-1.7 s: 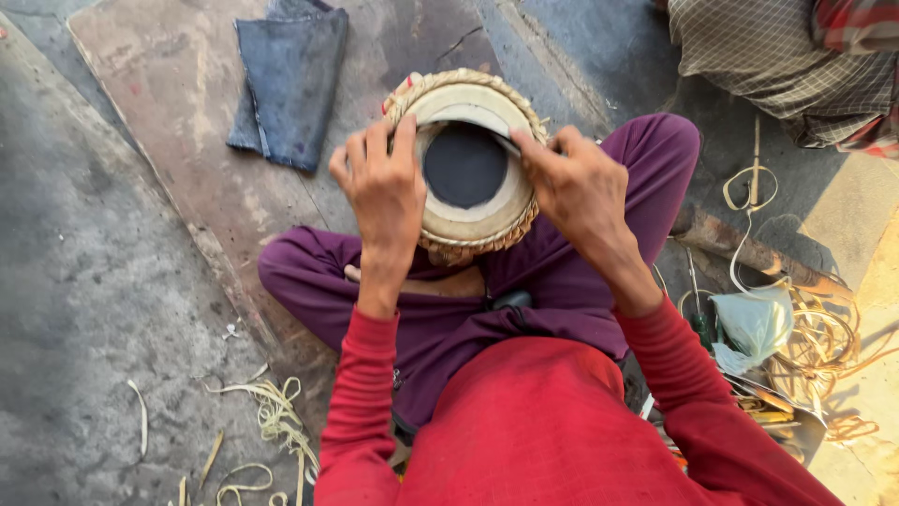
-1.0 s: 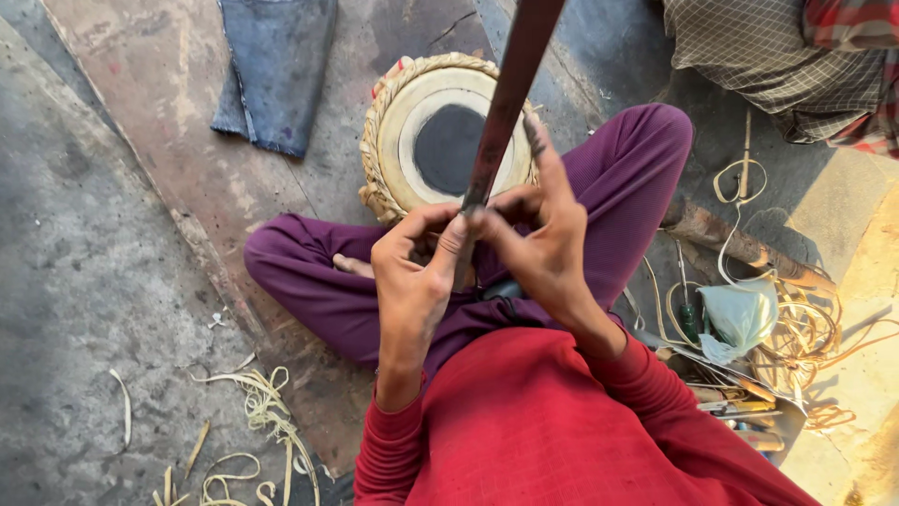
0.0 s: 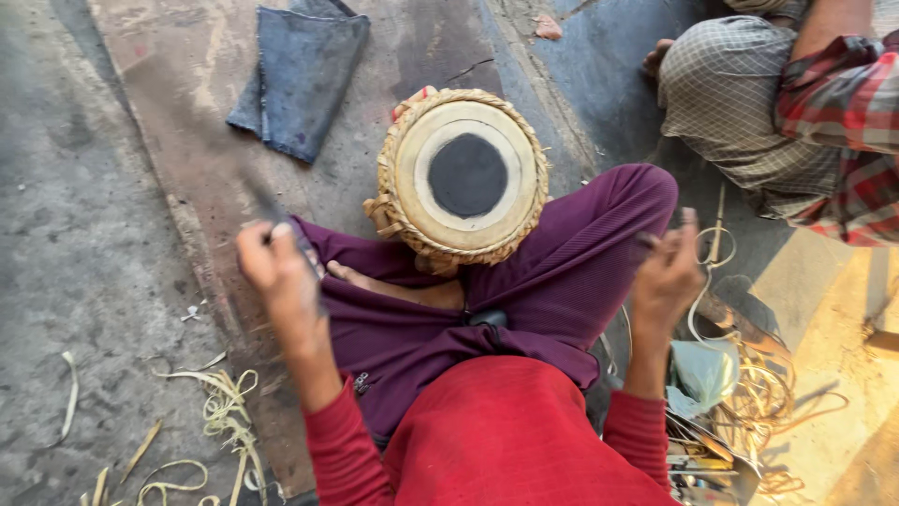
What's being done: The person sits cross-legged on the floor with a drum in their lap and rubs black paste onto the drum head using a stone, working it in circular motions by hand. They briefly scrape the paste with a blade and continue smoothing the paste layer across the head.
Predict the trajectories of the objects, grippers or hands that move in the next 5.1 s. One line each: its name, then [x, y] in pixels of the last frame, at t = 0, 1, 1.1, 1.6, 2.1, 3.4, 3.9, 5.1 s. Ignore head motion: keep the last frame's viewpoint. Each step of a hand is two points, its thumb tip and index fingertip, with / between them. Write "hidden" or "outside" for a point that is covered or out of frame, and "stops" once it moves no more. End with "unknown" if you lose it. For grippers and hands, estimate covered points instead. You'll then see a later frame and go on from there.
thin flexible metal blade: [257, 190] [405, 50] [404, 45] [408, 46] [412, 42] [415, 47] [417, 45] [407, 45]
left hand: [283, 227]/[280, 225] [398, 78]/[389, 77] stops
right hand: [665, 228]/[681, 202] [481, 202]/[477, 162] [495, 206]/[490, 165] [485, 200]/[486, 158] [476, 187]/[470, 147] [469, 228]/[470, 181] [475, 224]/[469, 179] [492, 208]/[495, 164]

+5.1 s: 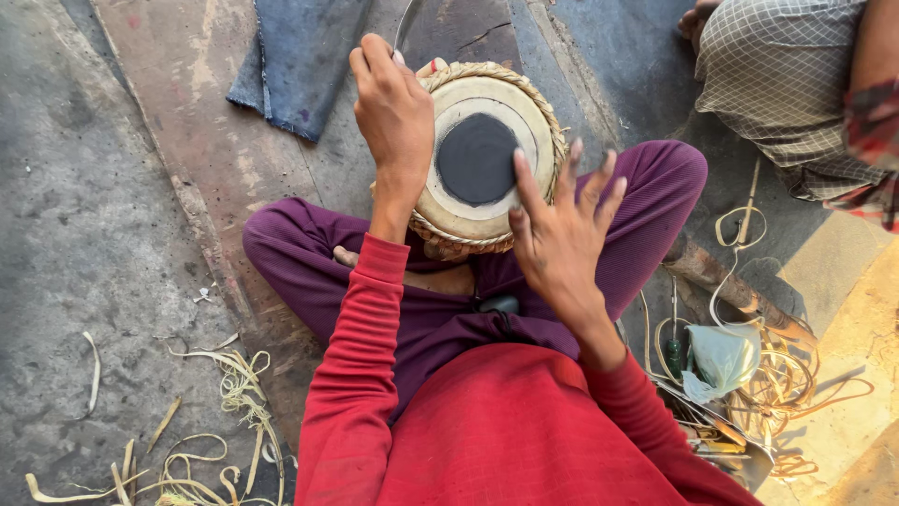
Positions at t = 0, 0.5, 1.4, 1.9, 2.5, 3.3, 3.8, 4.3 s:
tabla drum: [475, 159] [475, 159] [475, 159] [475, 159] [399, 157] [393, 171] [400, 175] [428, 139]
thin flexible metal blade: [405, 21] [413, 13] [390, 37] [361, 279] [459, 315] stops
left hand: [396, 58]/[386, 54] [400, 58]/[388, 55] [382, 60]/[374, 62] [372, 303]/[360, 292] [372, 274]/[277, 235] [428, 152]/[391, 81] [431, 81]/[410, 7] [512, 87]/[528, 21]
right hand: [500, 199]/[503, 152] [500, 198]/[505, 148] [524, 289]/[587, 201] [576, 217]/[658, 159] [445, 173]/[486, 101] [433, 190]/[461, 119] [461, 173]/[465, 130] [507, 136]/[512, 102]

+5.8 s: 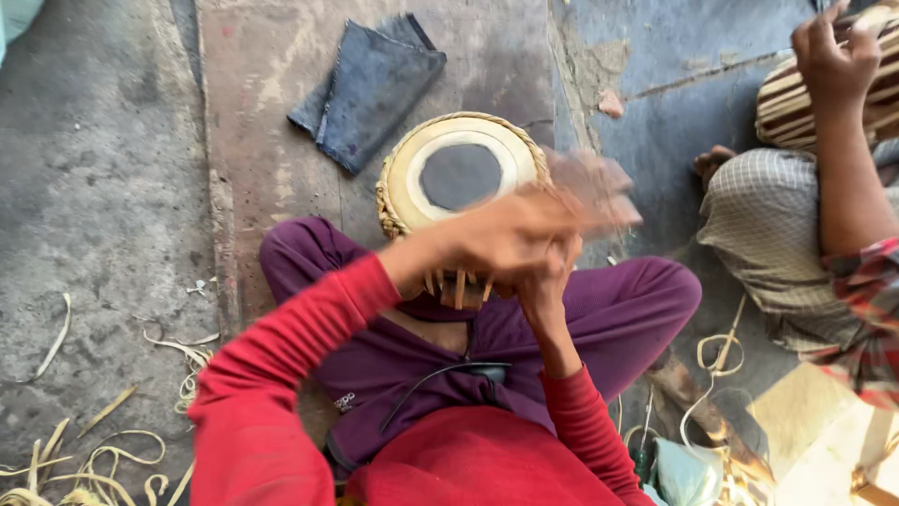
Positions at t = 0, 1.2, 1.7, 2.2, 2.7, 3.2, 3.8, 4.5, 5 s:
tabla drum: [465, 194] [458, 226] [483, 242] [517, 250] [524, 243] [543, 237] [544, 239] [554, 240] [558, 250]
left hand: [542, 232]/[550, 201] [514, 176]/[537, 171] [413, 210]/[417, 165] [450, 244]/[451, 200] [476, 223]/[479, 180] [486, 240]/[470, 195] [491, 245]/[473, 212] [483, 260]/[475, 227] [500, 251]/[487, 217]
right hand: [553, 215]/[553, 195] [538, 248]/[541, 230] [573, 258]/[580, 239] [469, 220]/[462, 170] [529, 162]/[522, 144] [499, 189]/[468, 142] [501, 242]/[491, 200] [494, 287]/[477, 249] [560, 188]/[573, 148]

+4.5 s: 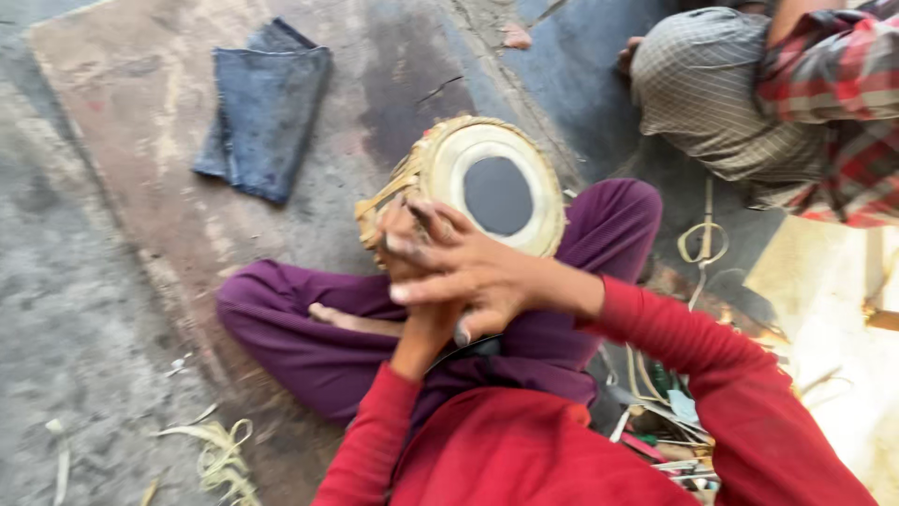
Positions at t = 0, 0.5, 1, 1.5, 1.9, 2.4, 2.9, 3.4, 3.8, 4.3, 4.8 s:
tabla drum: [478, 200] [483, 207] [439, 228] [443, 234] [409, 204] [432, 235] [433, 249] stops
smooth black stone: [485, 347] [485, 347] [485, 347] [485, 347] [485, 347] [485, 347] [476, 353] [501, 370] [526, 299] [543, 353] [586, 327]
left hand: [428, 241]/[409, 211] [442, 226]/[418, 197] [378, 286]/[356, 259] [468, 159]/[415, 97] [558, 246]/[540, 155] [563, 290]/[558, 208] [389, 312]/[390, 299] [435, 331]/[438, 317] [523, 375]/[482, 319] [552, 367]/[518, 330] [471, 289]/[447, 247]
right hand: [459, 260]/[430, 229] [487, 140]/[485, 94] [535, 154]/[529, 86] [529, 232]/[530, 178] [510, 211]/[531, 160] [513, 272]/[534, 227] [496, 359]/[491, 343] [507, 389]/[506, 344] [564, 307]/[522, 292] [626, 328]/[577, 287] [624, 322]/[611, 277]

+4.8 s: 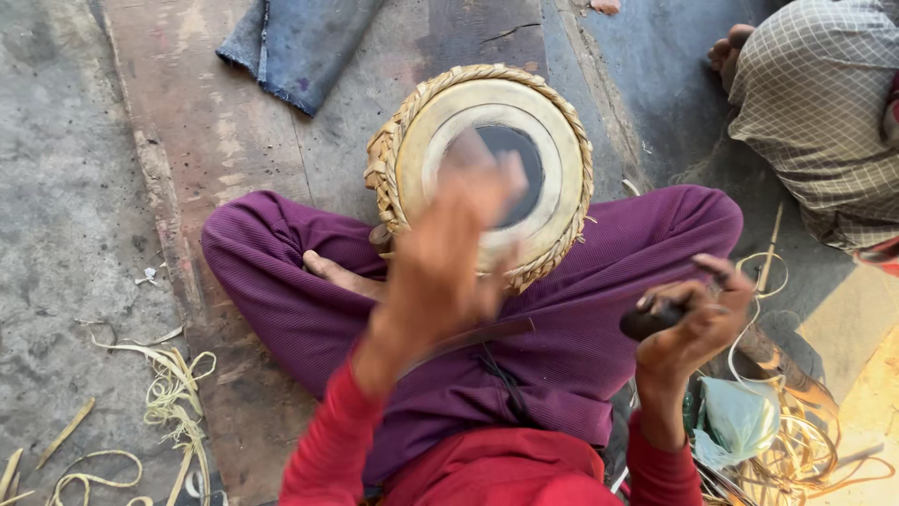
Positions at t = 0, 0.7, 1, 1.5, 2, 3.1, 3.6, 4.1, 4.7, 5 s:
tabla drum: [485, 176] [485, 176] [485, 176] [485, 176] [485, 176] [499, 187] [502, 190] stops
smooth black stone: [650, 320] [639, 279] [642, 280] [633, 280] hidden hidden [479, 287] hidden hidden hidden
left hand: [529, 231]/[514, 166] [570, 250]/[602, 169] [565, 289]/[572, 257] [634, 437]/[646, 423] [351, 161]/[352, 185] [475, 107]/[453, 47] [485, 114]/[485, 64] [482, 117]/[486, 66] [489, 115]/[501, 64] [487, 114]/[501, 62]
right hand: [707, 322]/[687, 270] [653, 258]/[660, 247] [653, 262]/[657, 252] [653, 282]/[652, 257] [693, 246]/[686, 249] [570, 85]/[576, 64] [543, 174]/[562, 142] [530, 106]/[556, 54] [450, 275]/[457, 239] [448, 259]/[461, 239]

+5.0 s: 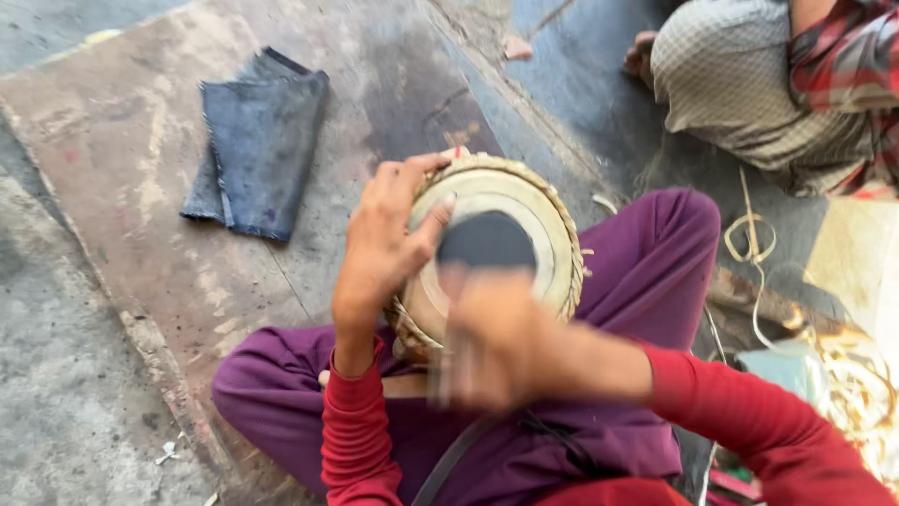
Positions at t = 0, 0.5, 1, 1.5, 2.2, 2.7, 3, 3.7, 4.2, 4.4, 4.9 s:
left hand: [448, 206]/[445, 158] [449, 203]/[445, 161] [438, 193]/[438, 163] [405, 184]/[425, 166] [405, 181]/[423, 166] [406, 185]/[422, 174] [410, 184]/[427, 174] [410, 176]/[424, 165] [402, 173]/[417, 172] stops
right hand: [456, 346]/[462, 323] [439, 302]/[423, 280] [452, 148]/[448, 124] [397, 332]/[382, 316] [406, 292]/[393, 275] [394, 308]/[381, 296] [394, 394]/[378, 386] [417, 386]/[406, 381] [418, 170]/[412, 160] [417, 366]/[407, 363] [417, 166]/[411, 161]

